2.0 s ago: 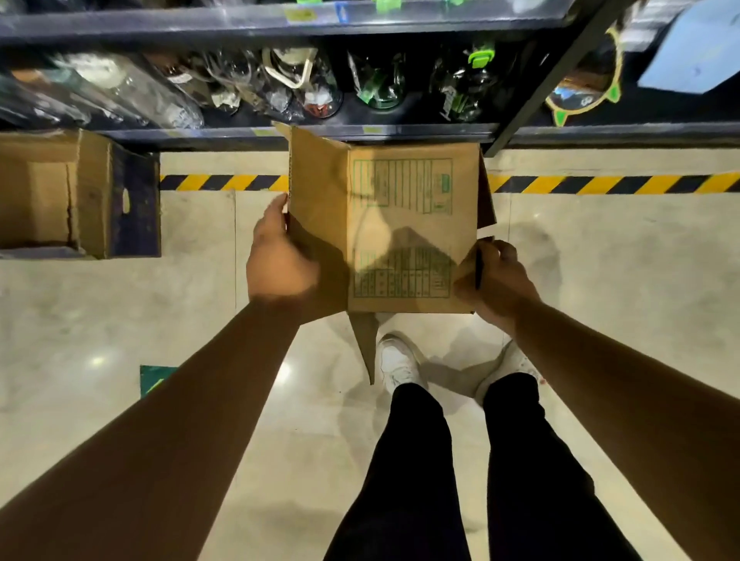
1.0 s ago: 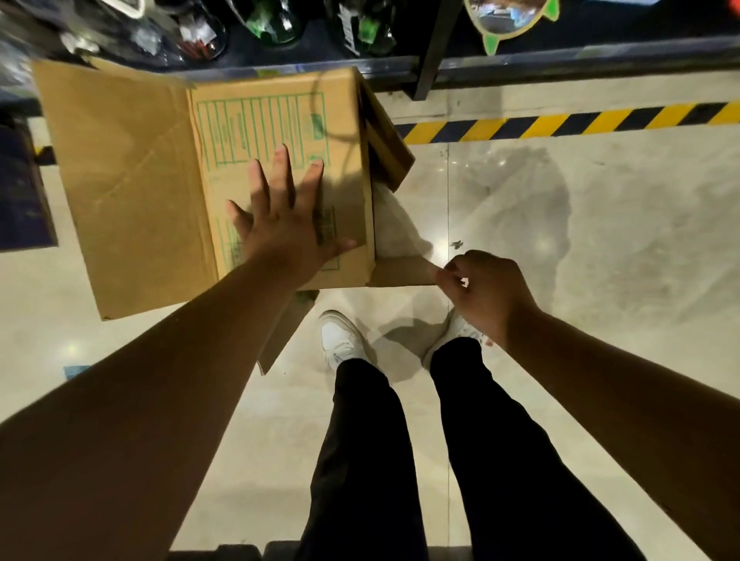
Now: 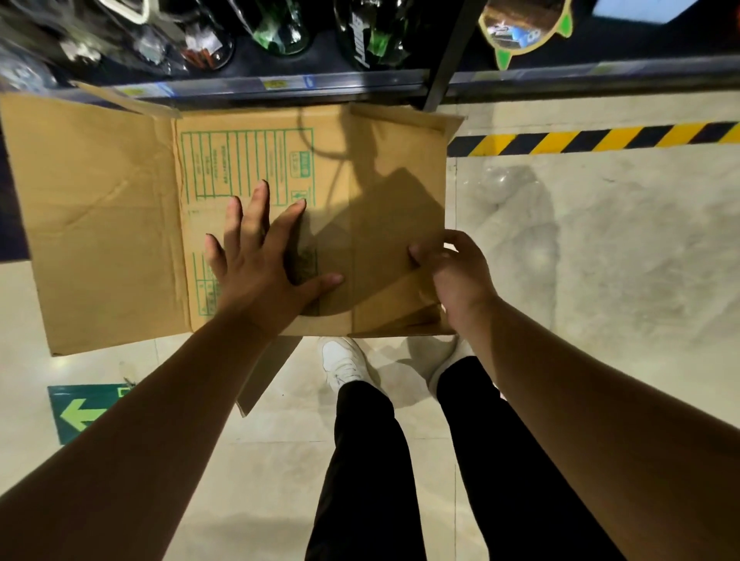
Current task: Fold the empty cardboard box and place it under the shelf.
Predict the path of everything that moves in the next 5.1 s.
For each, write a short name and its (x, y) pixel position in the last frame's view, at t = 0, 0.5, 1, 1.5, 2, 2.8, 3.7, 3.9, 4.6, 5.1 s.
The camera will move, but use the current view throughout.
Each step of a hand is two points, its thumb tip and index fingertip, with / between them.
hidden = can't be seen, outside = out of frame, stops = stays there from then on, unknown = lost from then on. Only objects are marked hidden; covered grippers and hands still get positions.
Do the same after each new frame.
brown cardboard box with green print: (266, 220) (225, 230) (224, 250) (325, 252) (387, 256) (375, 251) (404, 224) (398, 225) (435, 246) (410, 268)
left hand: (340, 273)/(294, 204) (420, 213)/(341, 147) (262, 208)/(256, 180) (244, 199)/(228, 140) (218, 210)/(190, 170) (241, 225)/(232, 204) (257, 147)/(256, 143) (270, 154)/(269, 160) (426, 235)/(389, 149) (310, 236)/(301, 208)
right hand: (409, 244)/(423, 238) (386, 264)/(382, 277) (339, 284)/(338, 290) (451, 285)/(454, 284) (487, 289)/(521, 274) (497, 265)/(519, 229) (583, 280)/(578, 258) (565, 348)/(575, 272) (579, 269)/(568, 272) (550, 262)/(541, 263)

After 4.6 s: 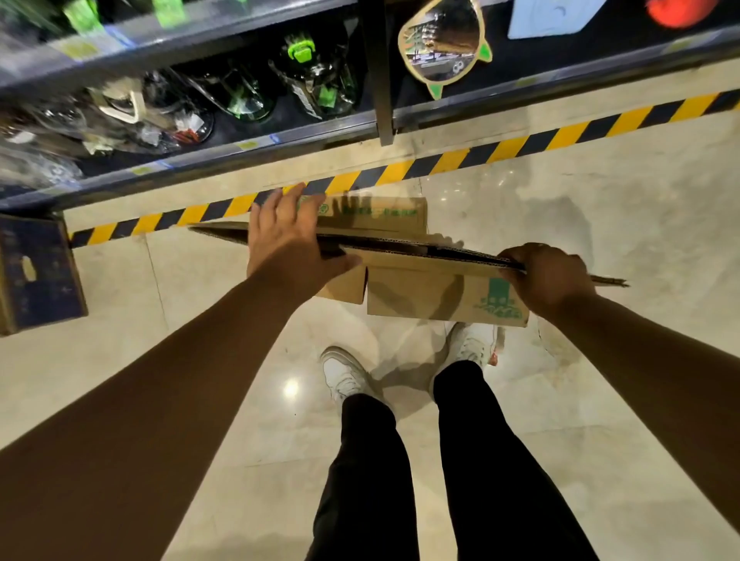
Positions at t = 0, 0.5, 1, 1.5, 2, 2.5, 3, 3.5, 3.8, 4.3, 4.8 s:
brown cardboard box with green print: (399, 260) (384, 282) (294, 284) (232, 237) (211, 218) (183, 201) (195, 200) (188, 195) stops
blue-sided cardboard banana box: (37, 272) (37, 272) (37, 272) (37, 272) (37, 272) (37, 272) (37, 272) (37, 272) (37, 272) (37, 272) outside
left hand: (354, 254)/(315, 191) (265, 268)/(256, 246) (89, 294)/(87, 285) outside outside outside outside outside outside outside outside
right hand: (505, 263)/(501, 267) (455, 261)/(458, 263) (296, 244)/(304, 239) (189, 156)/(194, 151) (117, 134)/(132, 132) (116, 128)/(141, 130) (131, 170)/(142, 136) outside outside outside outside

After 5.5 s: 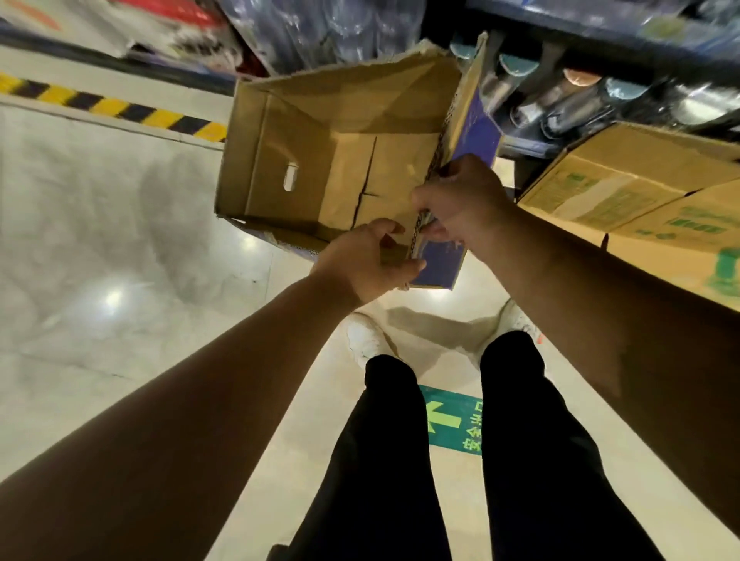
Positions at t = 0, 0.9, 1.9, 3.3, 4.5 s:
blue-sided cardboard banana box: (353, 174) (422, 189) (365, 213) (379, 198) (387, 215)
left hand: (415, 263)/(400, 237) (348, 236)/(345, 225) (416, 266)/(404, 199) (423, 249)/(411, 180) (546, 243)/(504, 177)
right hand: (399, 199)/(423, 177) (494, 229)/(533, 226) (448, 278)/(450, 265) (442, 222)/(417, 248) (534, 281)/(518, 282)

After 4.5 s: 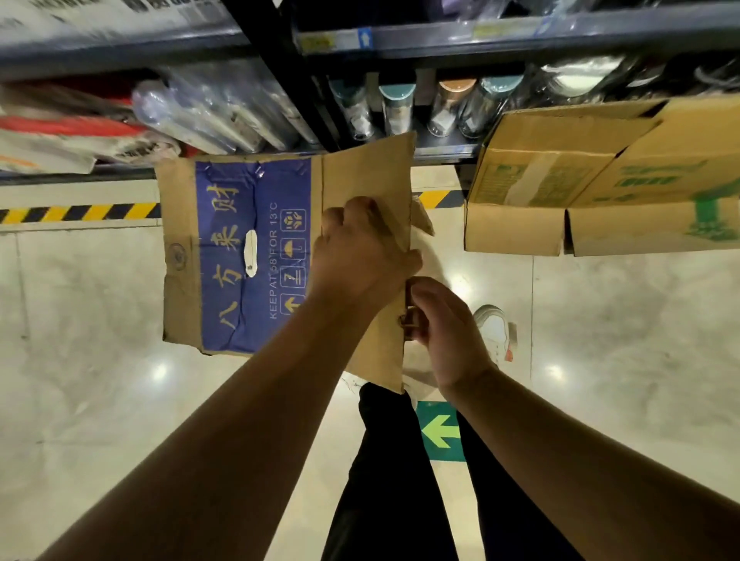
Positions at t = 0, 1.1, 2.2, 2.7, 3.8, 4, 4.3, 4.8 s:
blue-sided cardboard banana box: (289, 254) (243, 272) (355, 278) (363, 287) (387, 288) (374, 285) (376, 277) (371, 237)
left hand: (416, 249)/(366, 199) (80, 248)/(81, 217) (234, 267)/(235, 261) (255, 296)/(249, 279) unknown
right hand: (411, 286)/(393, 291) (409, 280)/(412, 289) (396, 299)/(457, 272) (427, 302)/(474, 265) (503, 304)/(494, 263) (501, 306)/(488, 264) (497, 303)/(484, 263) (447, 323)/(456, 279)

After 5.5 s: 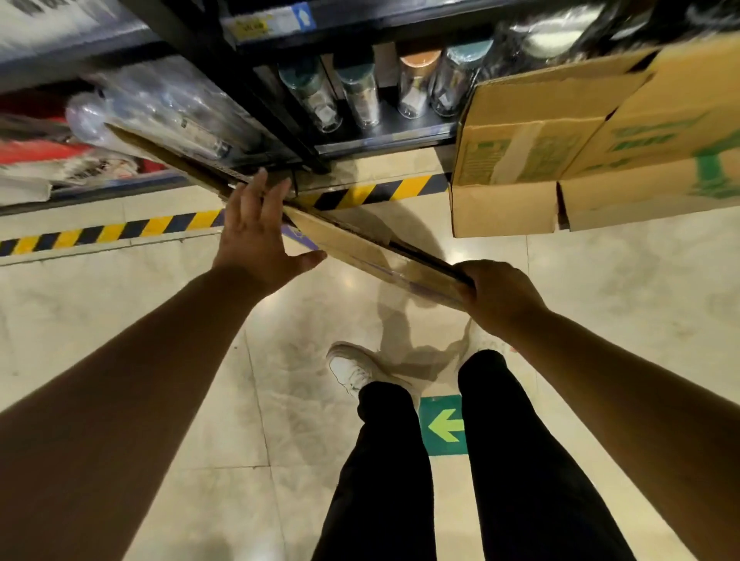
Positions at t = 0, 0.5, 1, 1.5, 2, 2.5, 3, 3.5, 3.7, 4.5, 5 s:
brown cardboard box with green print: (607, 145) (607, 145) (607, 145) (607, 145) (625, 81) (614, 93) (596, 118) (611, 158) (606, 160) (693, 226) outside
blue-sided cardboard banana box: (341, 243) (480, 271) (699, 253) (737, 164) (697, 149) (703, 150) (694, 165) outside outside hidden hidden
left hand: (323, 256)/(283, 187) (340, 214)/(340, 153) (565, 191)/(547, 172) (657, 133)/(616, 123) (599, 127)/(577, 100) (608, 122)/(580, 109) (605, 139)/(586, 106) (653, 155)/(611, 141) outside/(657, 152) unknown
right hand: (453, 276)/(452, 272) (605, 284)/(604, 284) outside outside outside outside outside outside outside unknown

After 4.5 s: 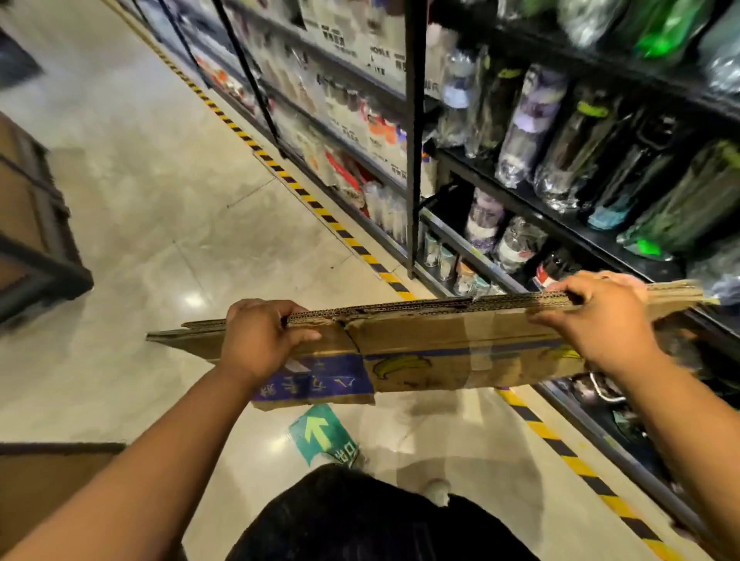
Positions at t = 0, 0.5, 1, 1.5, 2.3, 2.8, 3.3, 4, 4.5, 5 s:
brown cardboard box with green print: (439, 303) (272, 287) (133, 255) (64, 233) outside outside outside outside outside outside
blue-sided cardboard banana box: (416, 353) (207, 346) (14, 312) outside outside outside outside outside outside outside
left hand: (322, 331)/(308, 321) (73, 362)/(81, 349) outside outside outside outside outside outside outside outside
right hand: (522, 315)/(536, 298) (287, 266)/(296, 240) (88, 222)/(91, 197) (11, 173)/(9, 159) outside outside outside outside outside outside

